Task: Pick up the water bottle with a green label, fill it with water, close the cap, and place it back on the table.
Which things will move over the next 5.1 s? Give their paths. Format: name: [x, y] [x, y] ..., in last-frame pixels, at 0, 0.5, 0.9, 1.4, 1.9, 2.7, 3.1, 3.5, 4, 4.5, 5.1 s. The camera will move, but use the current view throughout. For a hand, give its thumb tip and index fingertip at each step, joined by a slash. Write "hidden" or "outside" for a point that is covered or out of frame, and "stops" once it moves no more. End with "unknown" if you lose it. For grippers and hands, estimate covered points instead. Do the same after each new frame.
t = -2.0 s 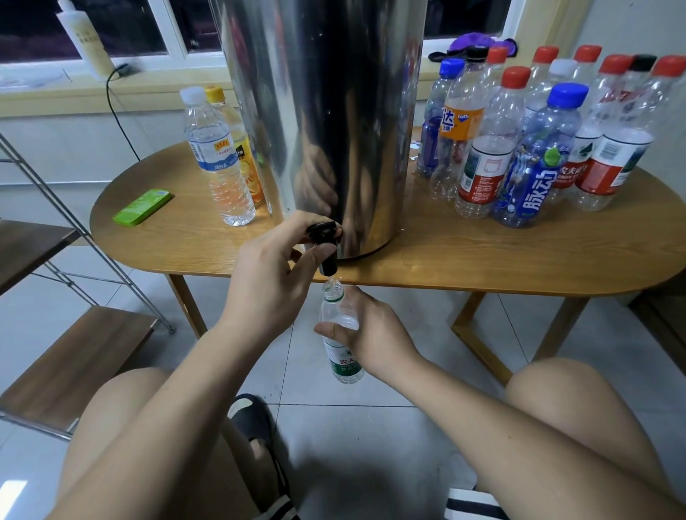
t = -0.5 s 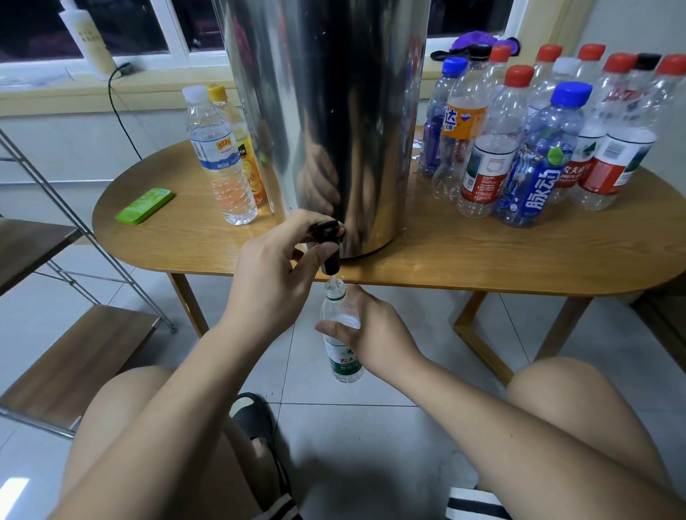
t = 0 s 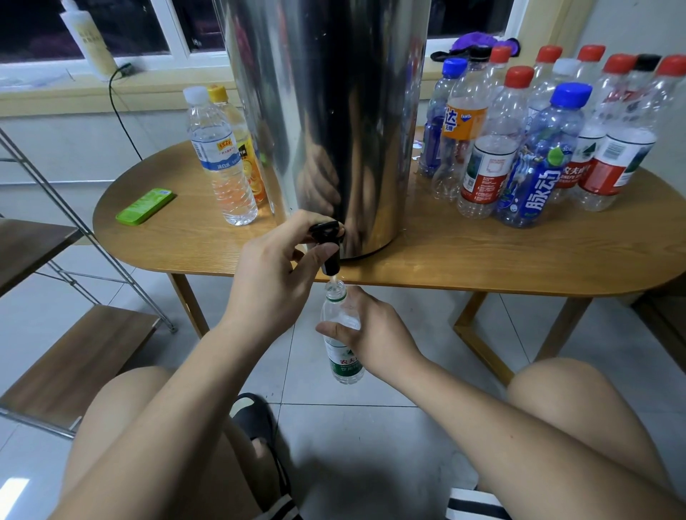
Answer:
right hand: [316, 319]/[335, 293] [317, 319]/[335, 296] [316, 319]/[336, 298] [316, 318]/[337, 298] [317, 319]/[336, 298] [317, 319]/[337, 297] [317, 320]/[337, 297] [317, 321]/[340, 299] [319, 321]/[342, 300] [317, 323]/[341, 301] [318, 323]/[342, 305]

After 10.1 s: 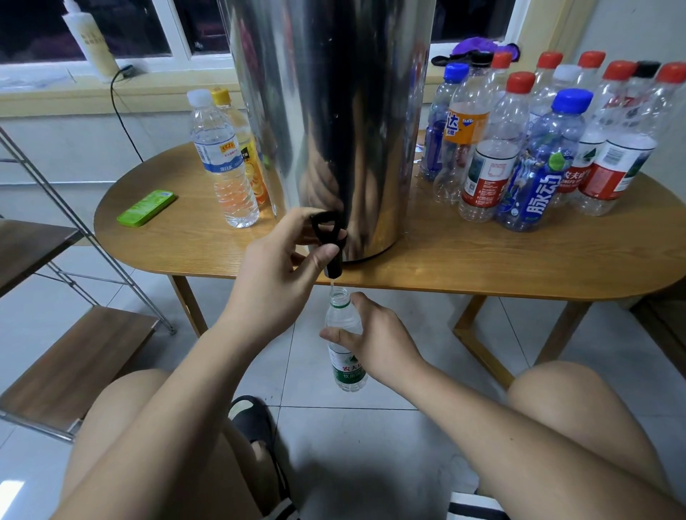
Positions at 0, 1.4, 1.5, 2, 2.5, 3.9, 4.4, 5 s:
clear bottle with green label: [345, 341] [353, 356] [355, 360] [363, 369] [368, 368] [367, 367] [364, 365] [381, 348]
green bottle cap: hidden [326, 291] [330, 296] [350, 316] [353, 316] [351, 324] [350, 325] [387, 296]
left hand: [327, 247]/[328, 225] [335, 298]/[324, 279] [339, 303]/[326, 286] [371, 333]/[355, 312] [373, 325]/[352, 311] [361, 338]/[366, 312] [355, 332]/[364, 311] [376, 382]/[365, 315]
right hand: [318, 325]/[343, 302] [330, 343]/[353, 328] [333, 348]/[356, 333] [337, 361]/[357, 339] [338, 361]/[357, 331] [339, 364]/[355, 333] [338, 362]/[353, 329] [365, 333]/[380, 314]

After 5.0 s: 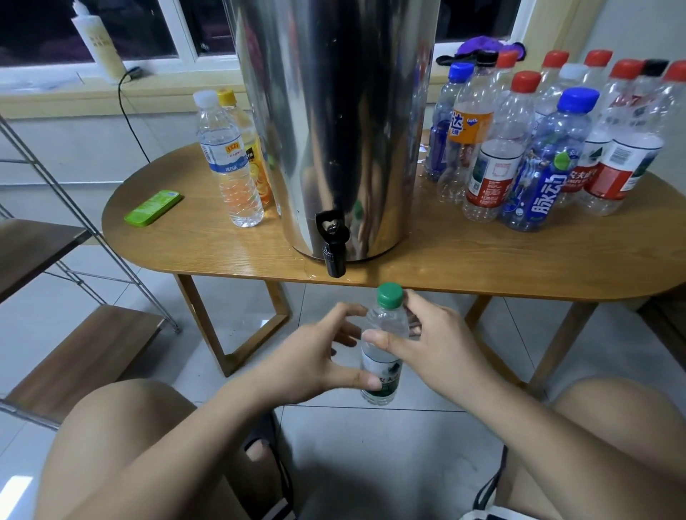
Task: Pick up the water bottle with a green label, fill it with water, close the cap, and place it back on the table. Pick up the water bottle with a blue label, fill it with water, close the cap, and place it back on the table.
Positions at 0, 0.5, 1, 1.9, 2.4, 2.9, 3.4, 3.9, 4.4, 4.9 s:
clear bottle with green label: [384, 347] [390, 342] [309, 288] [231, 179] [238, 170] stops
green bottle cap: [390, 295] [406, 290] [305, 227] [206, 110] [217, 101] stops
wide bottle with blue label: [548, 164] [548, 164] [548, 164] [548, 164] [548, 164] [548, 164] [556, 165] [444, 251] [383, 352] [397, 360]
wide blue bottle cap: [578, 100] [578, 100] [578, 100] [578, 100] [578, 100] [578, 100] [590, 96] [464, 182] [351, 301] [363, 320]
left hand: [379, 381]/[368, 315] [395, 373]/[378, 337] [333, 329]/[310, 281] [261, 204]/[228, 182] [258, 210]/[226, 187] [309, 278]/[306, 278] [336, 301]/[335, 300] [351, 300]/[349, 299] [355, 309]/[356, 295] [357, 335]/[373, 304]
right hand: [368, 332]/[383, 313] [377, 331]/[389, 306] [384, 323]/[392, 282] [461, 257]/[465, 242] [487, 232]/[501, 219] [525, 198]/[576, 194] [514, 196]/[557, 186] [417, 305]/[446, 268] [388, 395]/[397, 350] [385, 382]/[386, 326]

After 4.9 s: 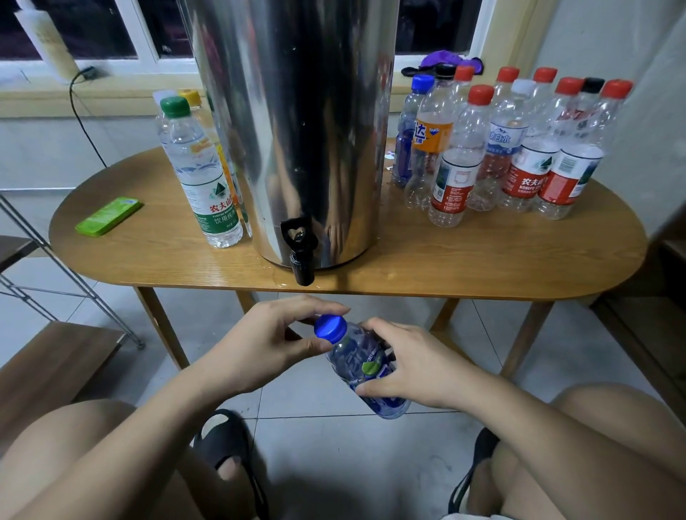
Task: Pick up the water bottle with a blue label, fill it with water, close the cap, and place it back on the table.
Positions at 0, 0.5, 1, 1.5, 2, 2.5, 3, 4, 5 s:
wide bottle with blue label: [366, 367] [364, 362] [359, 358] [342, 351] [327, 344] [318, 339] [315, 338] [317, 344] [317, 338]
wide blue bottle cap: [330, 328] [325, 326] [322, 326] [282, 304] [250, 265] [257, 271] stops
left hand: [327, 343]/[342, 311] [337, 339]/[324, 321] [327, 349]/[334, 310] [299, 299]/[280, 304] [260, 272]/[244, 244] [262, 242]/[262, 233] [302, 255]/[298, 234] [298, 260]/[295, 247] [297, 260]/[295, 249]
right hand: [356, 390]/[356, 333] [353, 390]/[355, 324] [351, 385]/[355, 329] [334, 378]/[343, 324] [312, 358]/[332, 315] [302, 353]/[325, 307] [298, 351]/[321, 304] [302, 357]/[326, 310] [301, 354]/[325, 310]

